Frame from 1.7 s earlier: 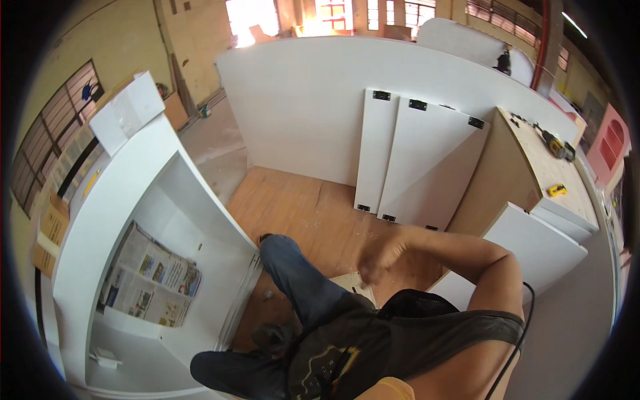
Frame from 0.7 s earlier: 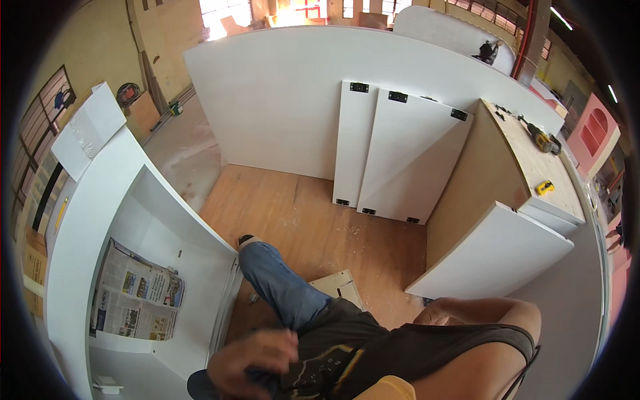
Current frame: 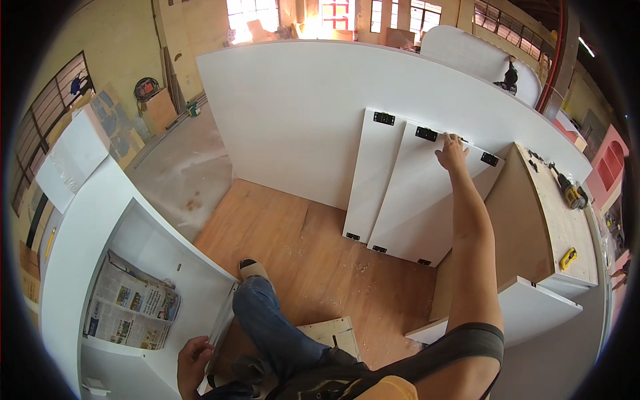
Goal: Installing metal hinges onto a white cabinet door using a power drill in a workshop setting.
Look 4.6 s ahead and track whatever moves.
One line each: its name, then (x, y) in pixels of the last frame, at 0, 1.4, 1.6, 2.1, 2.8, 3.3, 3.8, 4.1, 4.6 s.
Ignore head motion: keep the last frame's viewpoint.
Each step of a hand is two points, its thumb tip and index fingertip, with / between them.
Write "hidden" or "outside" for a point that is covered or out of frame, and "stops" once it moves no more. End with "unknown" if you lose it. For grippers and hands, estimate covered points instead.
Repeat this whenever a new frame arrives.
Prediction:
white cabinet door with black hinges: (430, 195) (302, 268) (265, 359) outside (156, 320) (162, 339) (180, 385) (186, 352) (164, 368)
left hand: (211, 351)/(207, 337) (355, 203)/(347, 182) (305, 205)/(285, 175) (103, 388)/(90, 370) (197, 360)/(205, 345) (209, 352)/(215, 344) (206, 391)/(212, 387) (201, 376)/(209, 379) (261, 346)/(254, 347)
right hand: (439, 152)/(448, 132) (328, 283)/(330, 267) (378, 236)/(385, 231) (406, 102)/(374, 91) (133, 299)/(143, 270) (137, 319)/(138, 294) (150, 297)/(151, 270) (153, 267)/(155, 242) (147, 289)/(142, 266)

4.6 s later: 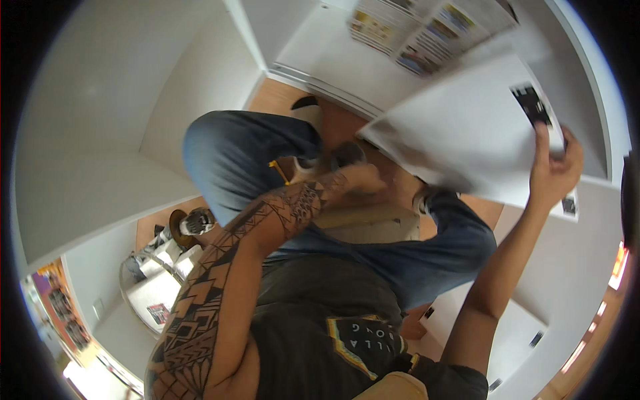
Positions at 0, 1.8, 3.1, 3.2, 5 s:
white cabinet door with black hinges: (470, 135) (516, 138) (509, 157) (508, 159) hidden
left hand: (382, 185)/(372, 169) (264, 202)/(266, 194) (526, 29)/(503, 25) (522, 31)/(499, 30) (503, 15)/(488, 16)
right hand: (539, 123)/(559, 130) (533, 157)/(558, 162) (540, 145)/(563, 150) (540, 146)/(563, 151) unknown

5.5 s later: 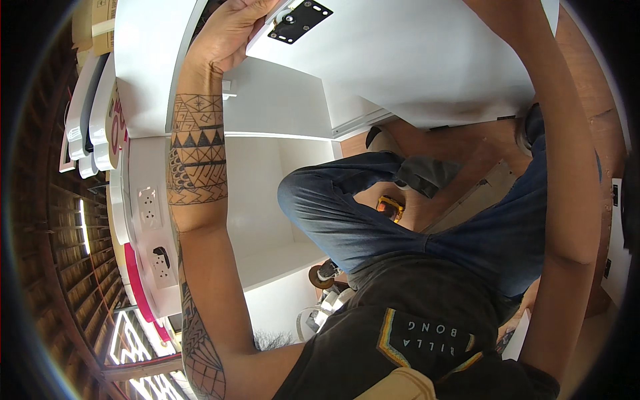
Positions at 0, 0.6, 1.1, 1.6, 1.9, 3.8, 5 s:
white cabinet door with black hinges: hidden (414, 48) (416, 34) (378, 49) (405, 49) (380, 44) (412, 17)
red and yellow cordless drill: (389, 208) (389, 208) (389, 208) hidden hidden (355, 206) (322, 69)
small white rectangular piece: hidden hidden (231, 28) (435, 142) hidden (431, 149) (431, 149)
left hand: outside/(287, 5) outside (207, 26)/(231, 22) (421, 144)/(416, 148) (385, 145)/(389, 133) (366, 226)/(358, 222) (338, 72)/(308, 56)

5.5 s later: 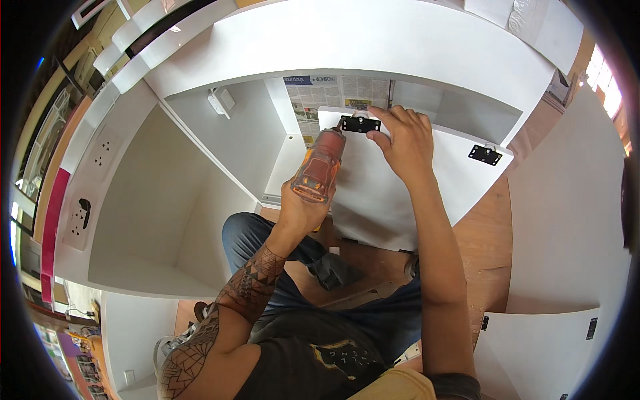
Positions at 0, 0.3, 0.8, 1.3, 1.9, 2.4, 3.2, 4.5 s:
red and yellow cordless drill: (320, 167) (319, 165) (317, 164) (321, 165) (327, 168) (327, 170) (357, 170) (365, 172)
left hand: (335, 180)/(326, 158) (336, 178)/(328, 157) (332, 177)/(326, 157) (335, 179)/(323, 151) (340, 181)/(328, 155) (342, 184)/(327, 157) (370, 185)/(363, 163) (365, 192)/(360, 170)
right hand: (372, 133)/(374, 109) (373, 132)/(374, 109) (371, 133)/(374, 110) (372, 132)/(375, 111) (374, 133)/(377, 111) (352, 124)/(349, 109) (403, 113)/(392, 105) (402, 117)/(393, 106)

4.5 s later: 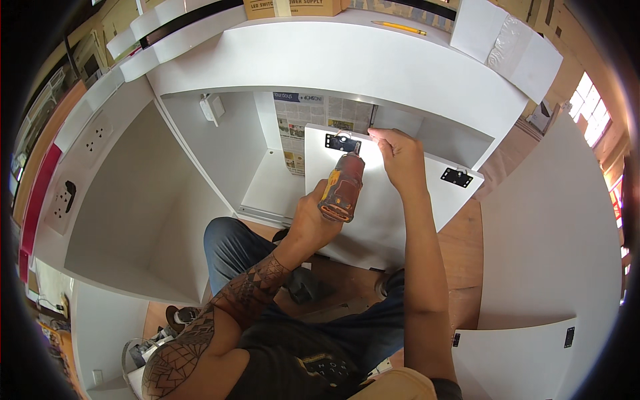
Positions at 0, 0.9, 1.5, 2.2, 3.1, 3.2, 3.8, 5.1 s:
red and yellow cordless drill: (342, 189) (337, 192) (338, 199) (325, 193) (330, 198) (331, 198) (330, 200) (319, 203)
left hand: (341, 208)/(338, 186) (345, 209)/(335, 192) (346, 215)/(339, 193) (336, 209)/(330, 189) (339, 214)/(328, 197) (341, 216)/(329, 197) (342, 215)/(331, 198) (334, 212)/(324, 200)
right hand: (381, 140)/(374, 129) (359, 154)/(353, 153) (372, 156)/(367, 155) (355, 146)/(365, 133) (358, 139)/(367, 134) (375, 153)/(369, 155) (350, 154)/(347, 157) (355, 148)/(347, 148)

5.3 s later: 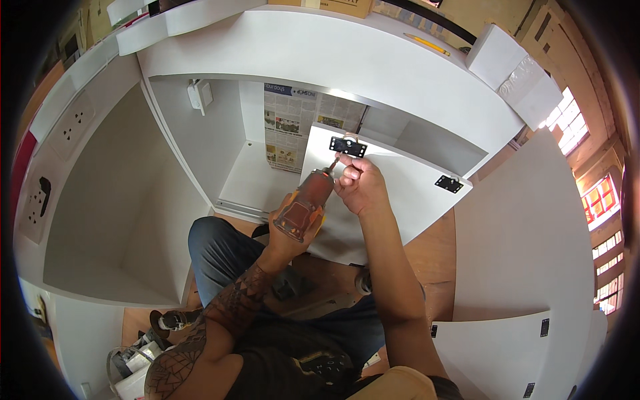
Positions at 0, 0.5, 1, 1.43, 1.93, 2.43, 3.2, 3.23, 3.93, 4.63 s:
white cabinet door with black hinges: (374, 196) (374, 196) (373, 201) (366, 200) (364, 203) (364, 202) (363, 202) (362, 201) (361, 201) (367, 194)
red and yellow cordless drill: (304, 206) (299, 202) (288, 211) (285, 216) (283, 222) (286, 222) (288, 219) (287, 218) (286, 198) (288, 204)
left hand: (326, 211)/(313, 198) (320, 209)/(308, 198) (307, 218)/(297, 208) (305, 226)/(295, 216) (303, 233)/(301, 222) (306, 237)/(303, 227) (311, 229)/(308, 222) (312, 227)/(308, 222) (313, 207)/(306, 202) (302, 225)/(307, 207)
right hand: (354, 159)/(341, 154) (347, 164)/(338, 158) (349, 153)/(358, 131) (352, 143)/(356, 130) (350, 147)/(362, 136) (352, 147)/(360, 139) (350, 148)/(361, 136) (350, 148)/(361, 136) (349, 149)/(362, 141) (344, 153)/(356, 143)

